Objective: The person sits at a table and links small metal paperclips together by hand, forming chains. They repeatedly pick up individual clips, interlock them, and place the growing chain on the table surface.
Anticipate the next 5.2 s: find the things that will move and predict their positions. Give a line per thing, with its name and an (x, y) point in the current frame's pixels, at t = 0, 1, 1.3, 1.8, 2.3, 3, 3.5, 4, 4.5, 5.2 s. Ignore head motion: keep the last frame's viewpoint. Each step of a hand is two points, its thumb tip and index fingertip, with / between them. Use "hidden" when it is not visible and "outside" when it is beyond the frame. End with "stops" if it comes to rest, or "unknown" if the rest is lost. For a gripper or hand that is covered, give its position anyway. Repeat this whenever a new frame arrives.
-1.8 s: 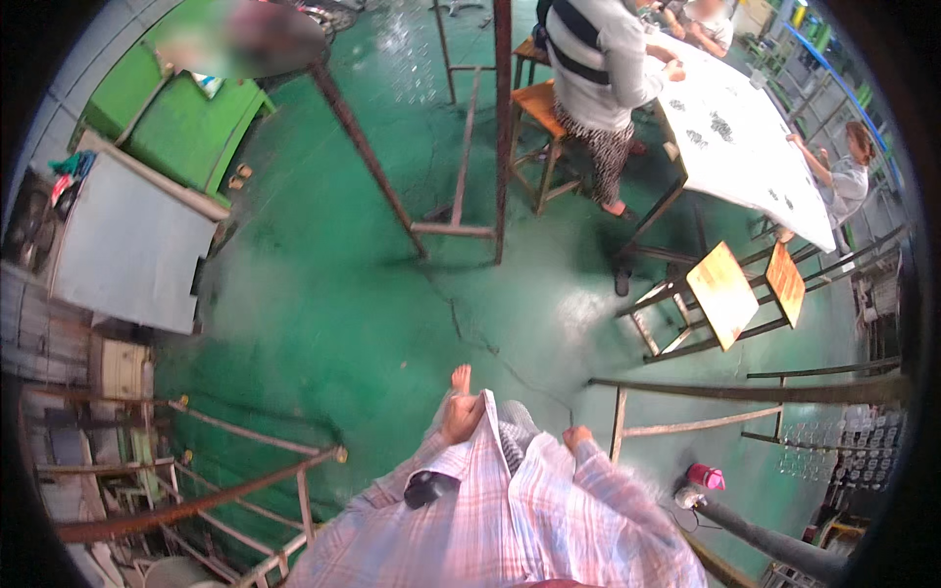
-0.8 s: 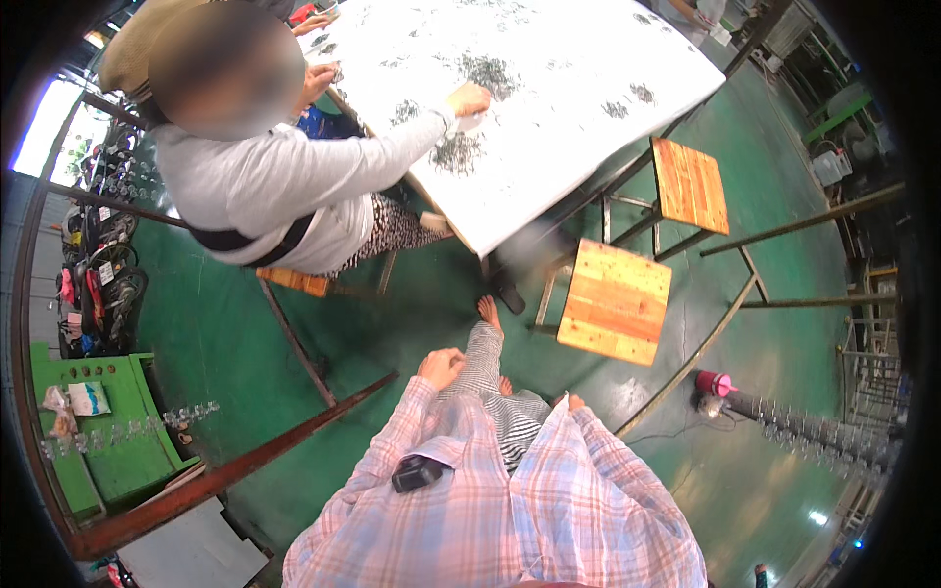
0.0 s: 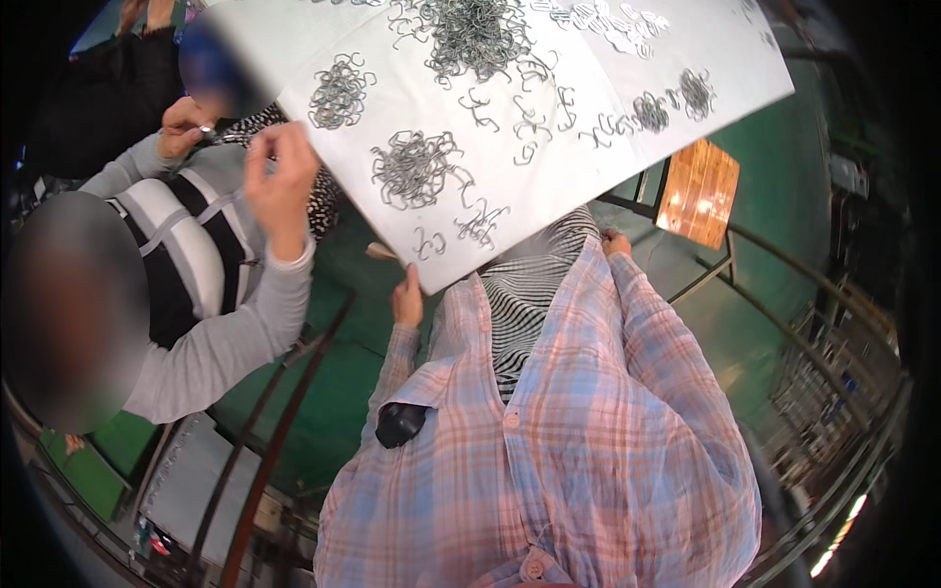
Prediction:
curved wire clip: hidden hidden hidden hidden hidden hidden hidden hidden (571, 175) (405, 234)
left hand: (409, 267)/(420, 275) (378, 263)/(396, 261) (383, 262)/(399, 257) (417, 278)/(419, 277) (570, 224)/(568, 212) (565, 217)/(568, 207) (540, 193)/(539, 183) (541, 99)/(534, 98) (563, 174)/(568, 168) (404, 240)/(400, 228)
right hand: (598, 234)/(599, 231) (611, 352)/(599, 351) (599, 341)/(590, 329) (572, 120)/(571, 117) (516, 154)/(513, 152) (533, 118)/(529, 112) (538, 131)/(543, 126) (614, 169)/(620, 167) (590, 188)/(595, 185) (570, 221)/(565, 216)

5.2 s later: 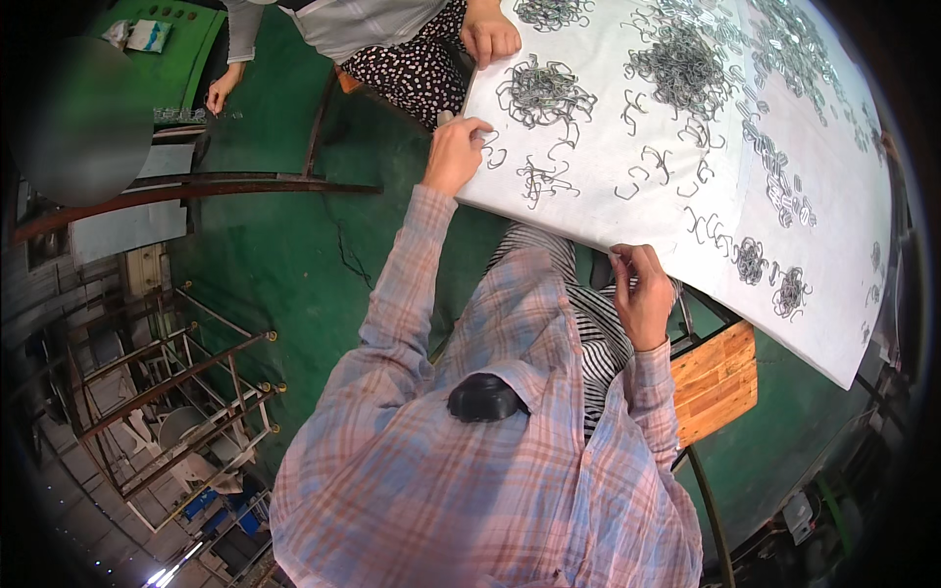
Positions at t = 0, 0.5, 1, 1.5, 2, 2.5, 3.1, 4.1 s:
curved wire clip: (497, 157) (497, 157) (495, 161) (503, 176) (497, 176) (503, 183) hidden hidden
left hand: (477, 140)/(486, 130) (476, 159)/(464, 147) (492, 181)/(480, 168) (489, 182)/(489, 171) (486, 171)/(483, 165) (495, 178)/(490, 163) (538, 203)/(534, 165) (545, 186)/(548, 178)
right hand: (619, 259)/(619, 252) (626, 275)/(624, 268) (610, 273)/(609, 267) (610, 270)/(610, 264) (607, 271)/(606, 265) (606, 273)/(605, 269) (605, 274)/(604, 271) (632, 221)/(632, 209)

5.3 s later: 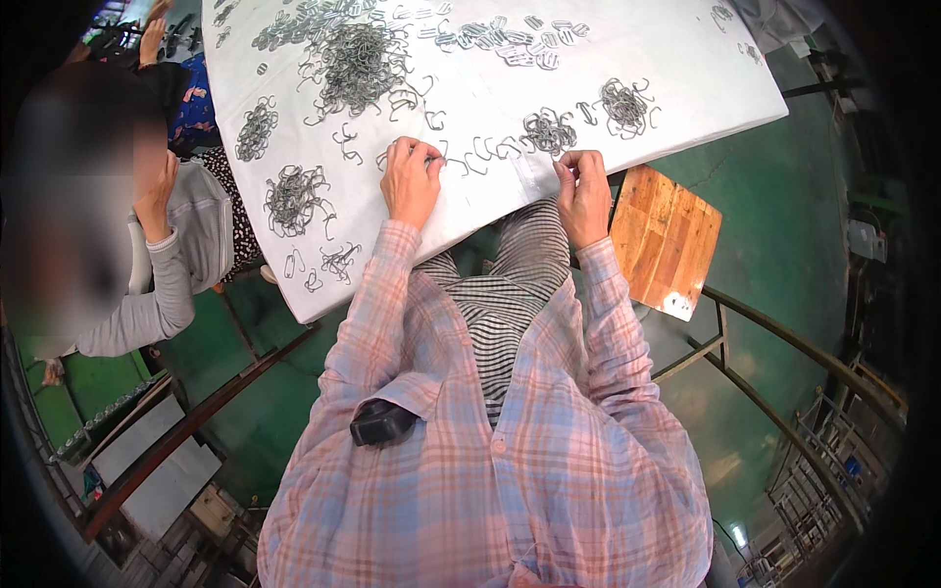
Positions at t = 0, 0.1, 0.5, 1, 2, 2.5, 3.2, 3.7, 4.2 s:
left hand: (439, 164)/(435, 157) (439, 163)/(435, 157) (597, 104)/(593, 97) (413, 247)/(419, 238) (383, 160)/(386, 140) (404, 186)/(408, 164) (410, 186)/(415, 165) stops
right hand: (561, 165)/(567, 164) (565, 168)/(568, 168) (638, 101)/(640, 102) (520, 126)/(519, 125) (440, 109)/(425, 99) (402, 112)/(403, 103) (438, 118)/(424, 110) (443, 67)/(441, 64) (443, 93)/(445, 89)

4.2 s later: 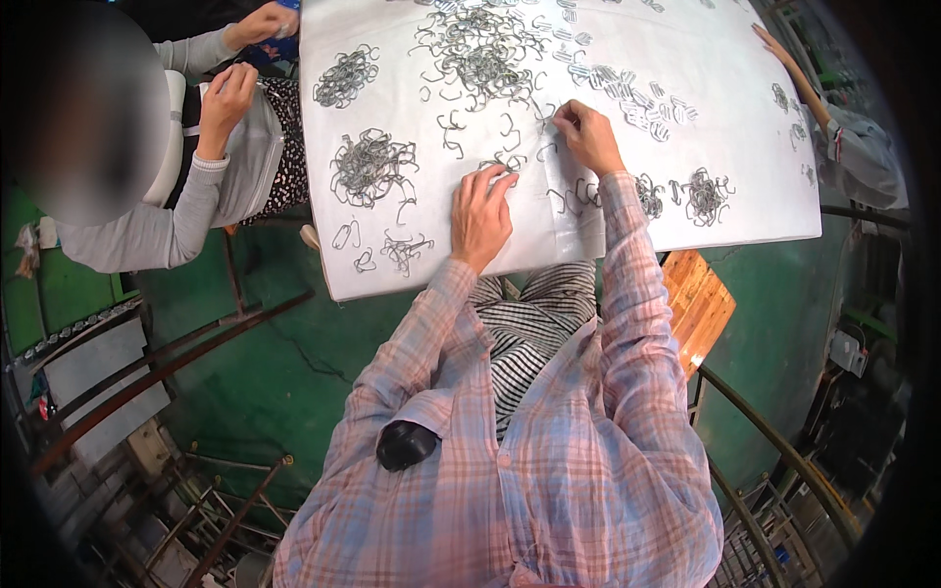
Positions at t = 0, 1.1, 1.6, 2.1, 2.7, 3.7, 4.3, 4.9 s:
left hand: (499, 198)/(514, 178) (463, 194)/(465, 168) (479, 197)/(499, 161) (489, 198)/(508, 178) (486, 196)/(501, 179) (469, 164)/(468, 162) (514, 197)/(514, 170) (503, 206)/(506, 171)
right hand: (557, 119)/(558, 116) (528, 144)/(530, 138) (563, 165)/(561, 159) (687, 165)/(687, 164) (502, 161)/(512, 159) (520, 191)/(516, 175) (721, 194)/(727, 192) (524, 96)/(532, 94)

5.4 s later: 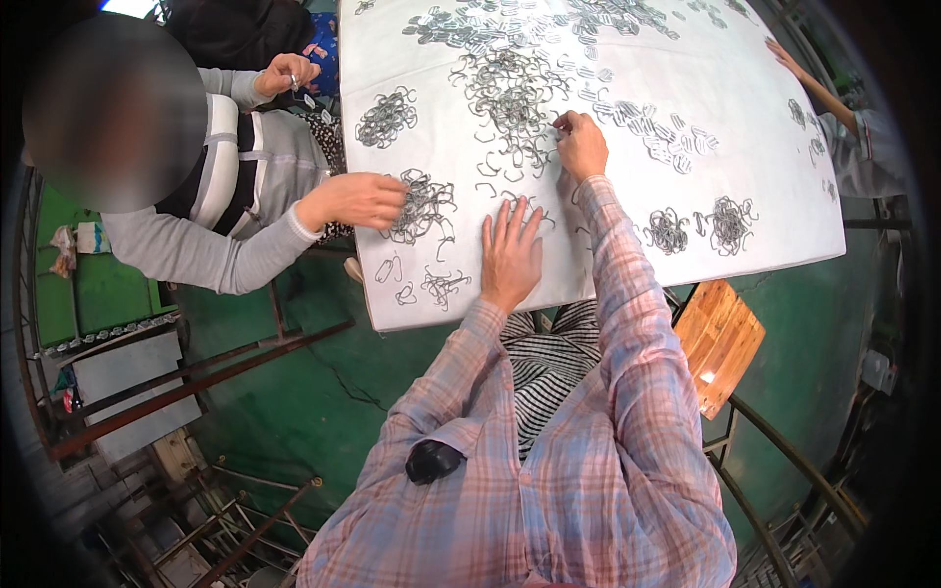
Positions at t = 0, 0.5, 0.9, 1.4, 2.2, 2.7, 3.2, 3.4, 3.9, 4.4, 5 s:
curved wire clip: hidden hidden hidden (517, 223) (515, 224) (609, 272) (683, 269) (701, 287) (691, 282) (665, 303) (631, 356)
left hand: (537, 243)/(539, 209) (539, 243)/(539, 210) (540, 244)/(538, 209) (504, 230)/(490, 194) (496, 226)/(478, 195) (519, 234)/(513, 201) (576, 160)/(574, 120) (653, 152)/(630, 99) (639, 170)/(644, 151) (622, 205)/(624, 183) (619, 171)/(621, 159)
right hand: (557, 134)/(553, 126) (559, 170)/(555, 164) (540, 169)/(542, 164) (579, 198)/(580, 195) (521, 224)/(528, 216) (611, 273)/(610, 269) (678, 273)/(679, 272) (691, 291)/(691, 294) (686, 289)/(686, 291) (662, 307)/(664, 307) (633, 353)/(633, 352)

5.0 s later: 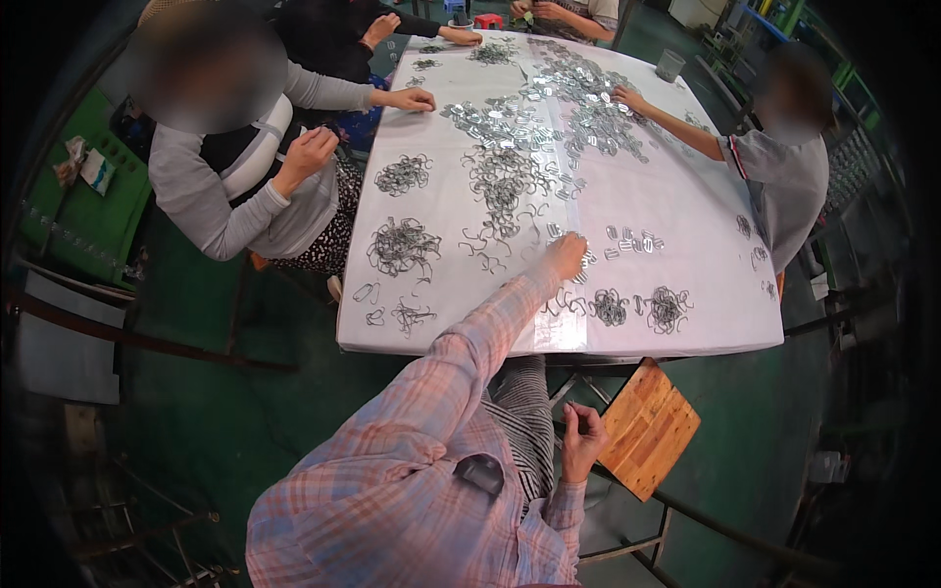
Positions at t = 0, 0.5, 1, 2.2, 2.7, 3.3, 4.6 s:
slotted silver metal plate: hidden hidden (566, 336) (546, 308) (531, 334) (491, 322) (564, 395)
curved wire clip: (568, 404) (550, 398) (585, 340) hidden hidden hidden hidden
left hand: (576, 264)/(580, 254) (575, 261)/(576, 250) (560, 341)/(560, 330) (541, 310)/(542, 302) (523, 339)/(524, 327) (486, 325)/(487, 315) (575, 275)/(581, 265)
right hand: (569, 407)/(570, 407) (552, 400)/(553, 402) (579, 344)/(580, 347) (548, 365)/(554, 368) (532, 347)/(539, 346) (526, 262)/(534, 263) (559, 401)/(563, 401)

